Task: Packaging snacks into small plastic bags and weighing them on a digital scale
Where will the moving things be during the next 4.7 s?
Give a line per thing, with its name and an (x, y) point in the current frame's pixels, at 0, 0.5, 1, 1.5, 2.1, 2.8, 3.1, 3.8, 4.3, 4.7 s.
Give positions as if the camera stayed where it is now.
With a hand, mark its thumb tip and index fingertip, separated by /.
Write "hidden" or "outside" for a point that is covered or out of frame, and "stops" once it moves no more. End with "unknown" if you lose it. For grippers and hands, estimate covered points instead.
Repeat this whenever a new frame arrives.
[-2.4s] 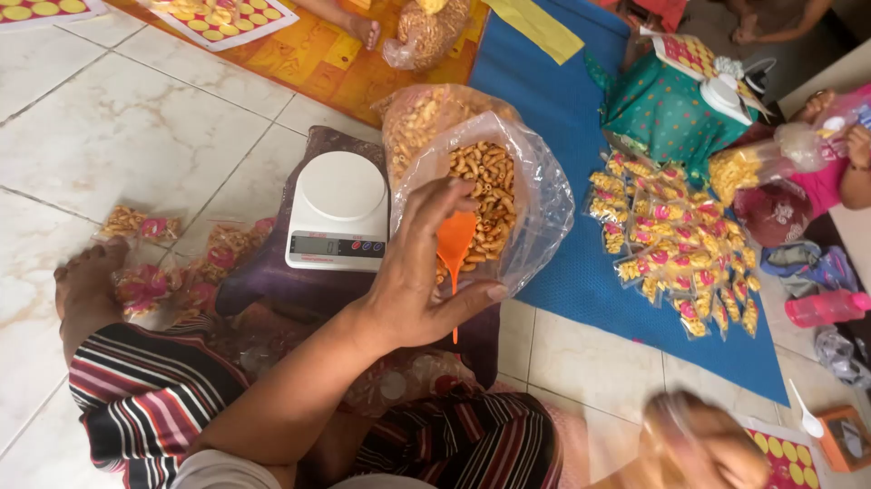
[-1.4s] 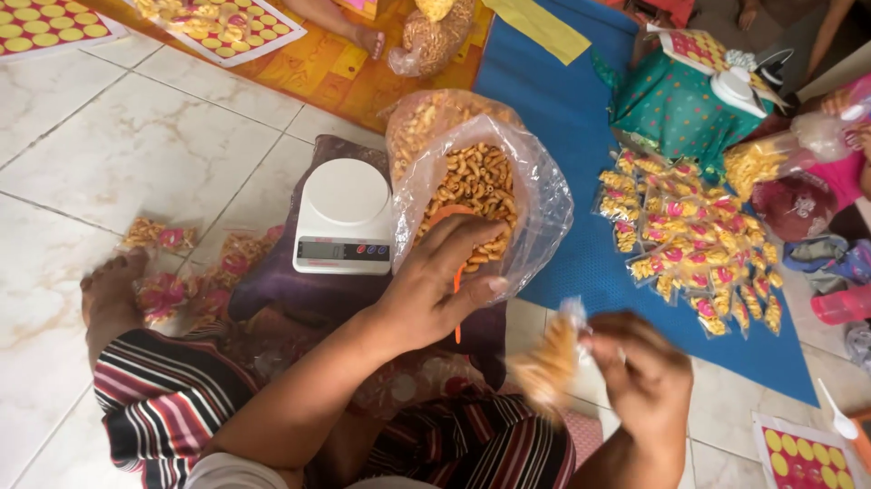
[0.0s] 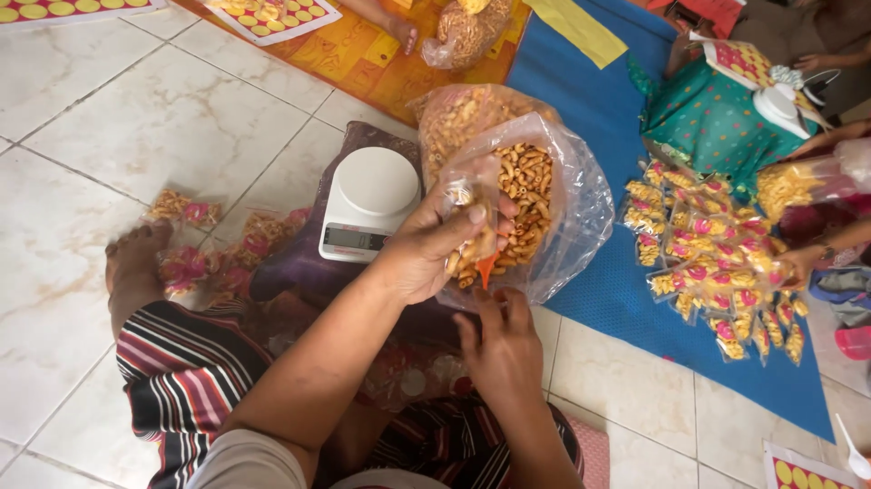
orange plastic scoop: (485, 269) (486, 235) (505, 244) (515, 244) (561, 241) (513, 217) (474, 232) stops
small clear snack bag with pink label: (467, 224) (443, 211) (451, 210) (468, 224) (494, 233) (497, 221) (498, 268) (540, 317) (533, 369) (460, 414)
left hand: (482, 215)/(490, 166) (457, 192)/(447, 150) (490, 225)/(473, 193) (504, 253)/(498, 208) (485, 248)/(481, 219) (508, 244)/(494, 208) (505, 290)/(530, 262) (532, 351)/(556, 288) (474, 388)/(500, 353) (471, 397)/(477, 389)
right hand: (461, 318)/(479, 285) (516, 289)/(506, 254) (553, 305)/(534, 281) (550, 305)/(534, 282) (597, 331)/(592, 299) (525, 279)/(534, 245) (524, 268)/(518, 237) (580, 303)/(585, 317) (522, 404)/(529, 412) (493, 410)/(503, 407)

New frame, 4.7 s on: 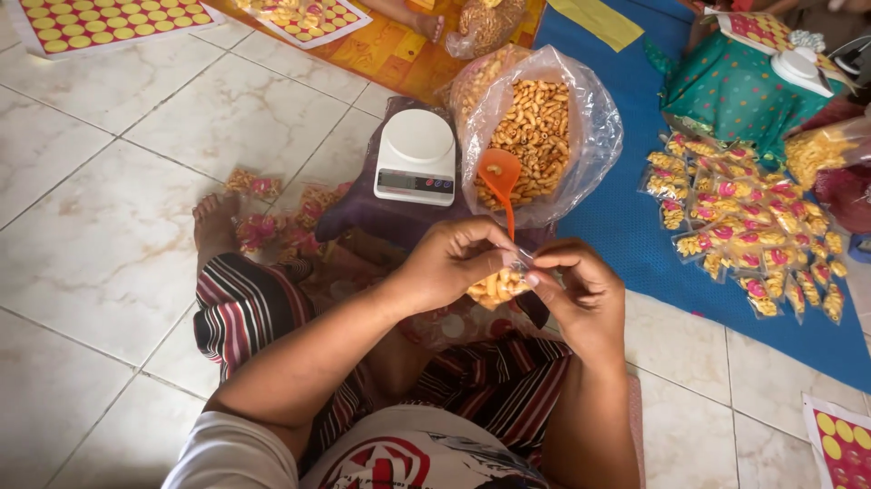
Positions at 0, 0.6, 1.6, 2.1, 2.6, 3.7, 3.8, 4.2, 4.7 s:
small clear snack bag with pink label: (499, 280) (499, 267) (480, 261) (470, 259) (447, 103) (430, 118) (430, 118) (421, 118) (416, 111)
left hand: (508, 263)/(513, 256) (498, 246)/(499, 242) (483, 241)/(485, 239) (482, 237)/(480, 237) (429, 113)/(430, 106) (399, 134)/(410, 122) (404, 135)/(412, 120) (415, 151)/(419, 126) (416, 135)/(418, 123)
right hand: (527, 275)/(536, 268) (533, 268)/(556, 245) (497, 254)/(505, 256) (489, 250)/(493, 250) (469, 295)/(469, 293) (422, 308)/(418, 298) (424, 313)/(417, 303) (453, 301)/(452, 296) (488, 294)/(481, 287)

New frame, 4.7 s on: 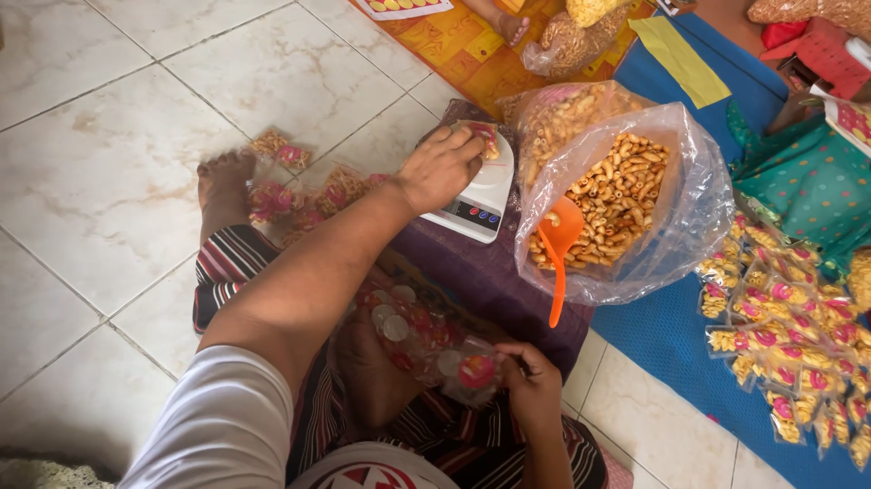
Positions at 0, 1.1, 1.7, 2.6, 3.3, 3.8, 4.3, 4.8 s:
orange plastic scoop: (559, 236) (559, 236) (559, 236) (559, 236) (606, 213) (656, 184) (605, 208) (603, 233)
small clear snack bag with pink label: (476, 371) (546, 335) (573, 328) (529, 360) (543, 228) (541, 213) (542, 215) (558, 217)
left hand: (473, 167)/(479, 154) (561, 328)/(578, 306) (577, 333)/(567, 328) (554, 356)/(590, 328) (559, 236)/(580, 174) (560, 222)/(573, 177) (558, 225)/(566, 175) (575, 240)/(577, 167)
right hand: (502, 361)/(496, 350) (606, 325)/(574, 344) (587, 338)/(586, 332) (561, 385)/(560, 379) (634, 273)/(634, 250) (647, 219)/(661, 217) (608, 259)/(616, 238) (617, 279)/(619, 280)

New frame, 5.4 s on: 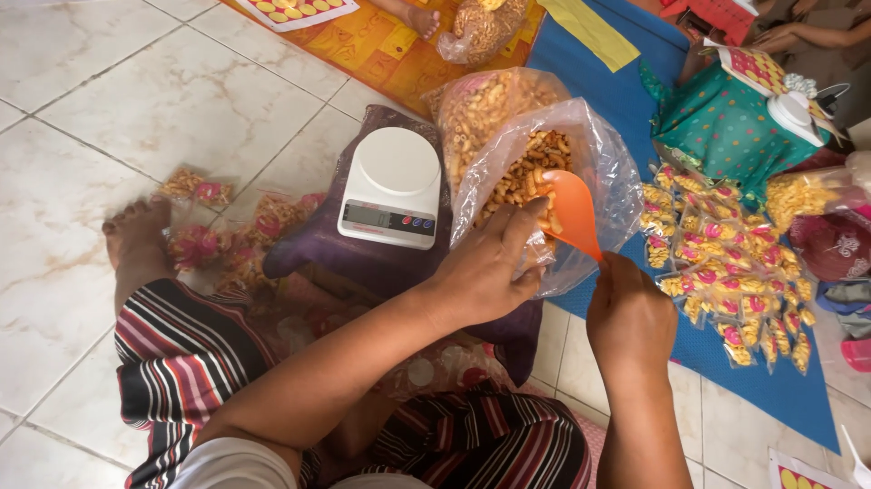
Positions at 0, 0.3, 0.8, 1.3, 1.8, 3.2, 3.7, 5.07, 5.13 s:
orange plastic scoop: (574, 219) (599, 228) (584, 211) (579, 197) (582, 233) (599, 234) (583, 211) (513, 247) (513, 247)
small clear snack bag with pink label: (536, 247) (543, 242) (546, 223) (547, 222) (536, 223) (542, 250) (549, 234) (541, 377) (545, 385)
left hand: (535, 271)/(544, 200) (544, 254)/(534, 189) (544, 240)/(531, 173) (552, 238)/(528, 168) (555, 239)/(535, 161) (532, 261)/(533, 181) (540, 249)/(531, 168) (569, 366)/(618, 298) (574, 359)/(609, 290)
right hand: (604, 267)/(606, 259) (645, 286)/(650, 274) (631, 274)/(632, 261) (619, 267)/(623, 254) (621, 293)/(620, 281) (647, 302)/(645, 290) (615, 282)/(621, 270) (588, 385)/(594, 393) (597, 379)/(600, 390)

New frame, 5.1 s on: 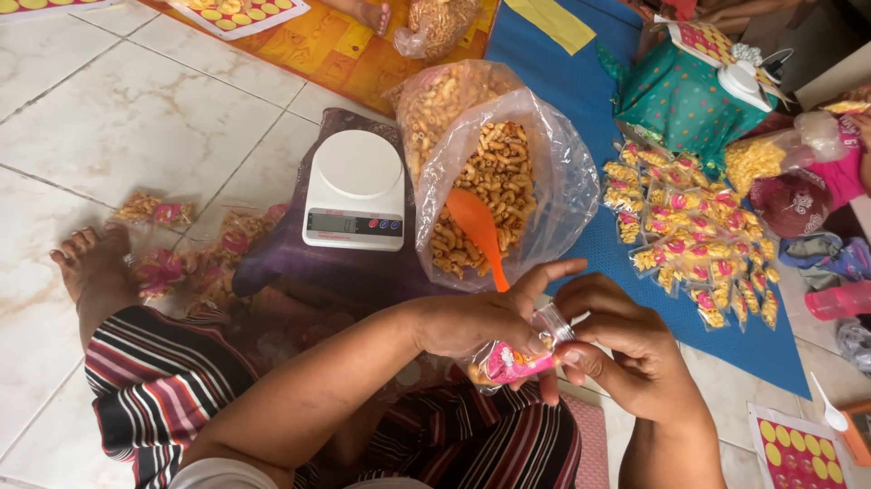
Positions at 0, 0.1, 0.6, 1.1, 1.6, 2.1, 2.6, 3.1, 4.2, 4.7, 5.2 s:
orange plastic scoop: (478, 228) (478, 228) (478, 228) (478, 228) (478, 228) (470, 228) (509, 201) (498, 191) (541, 207) (531, 205) (537, 188)
small clear snack bag with pink label: (514, 356) (519, 363) (670, 471) (546, 425) (410, 375) (402, 306) (388, 281) (430, 256) (494, 234) (498, 227) (495, 210)
left hand: (538, 342)/(581, 269) (541, 336)/(572, 262) (389, 165)/(422, 130) (418, 320)/(440, 296) (418, 350)/(470, 306) (399, 270)/(435, 238) (396, 272)/(388, 204) (459, 283)/(427, 191) (489, 249)/(470, 177) (489, 242)/(475, 172) (502, 237)/(470, 163)
right hand: (559, 358)/(566, 364) (568, 351)/(572, 360) (659, 437)/(662, 421) unknown

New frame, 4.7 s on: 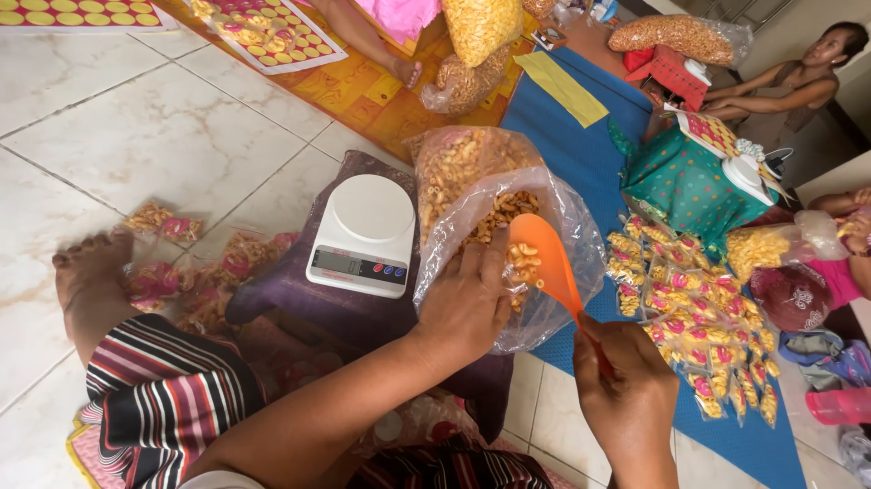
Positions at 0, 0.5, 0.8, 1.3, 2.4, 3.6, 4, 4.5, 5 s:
orange plastic scoop: (550, 266) (557, 251) (492, 249) stops
small clear snack bag with pink label: (514, 283) (514, 266) (511, 276) (517, 288) (669, 432) (490, 388) (507, 377) (522, 386) (519, 384)
left hand: (503, 296)/(498, 228) (517, 293)/(495, 219) (515, 305)/(500, 228) (525, 313)/(511, 242) (494, 298)/(470, 201) (509, 376)/(517, 378) (519, 361)/(527, 361) (524, 361)/(529, 359) (522, 364)/(527, 367)
right hand: (583, 341)/(586, 317) (578, 334)/(580, 311) (539, 312)/(558, 276) (516, 313)/(527, 287) (706, 475)/(704, 463) (525, 392)/(529, 392) (545, 386)/(572, 372) (565, 396)/(599, 384) (543, 395)/(571, 363)

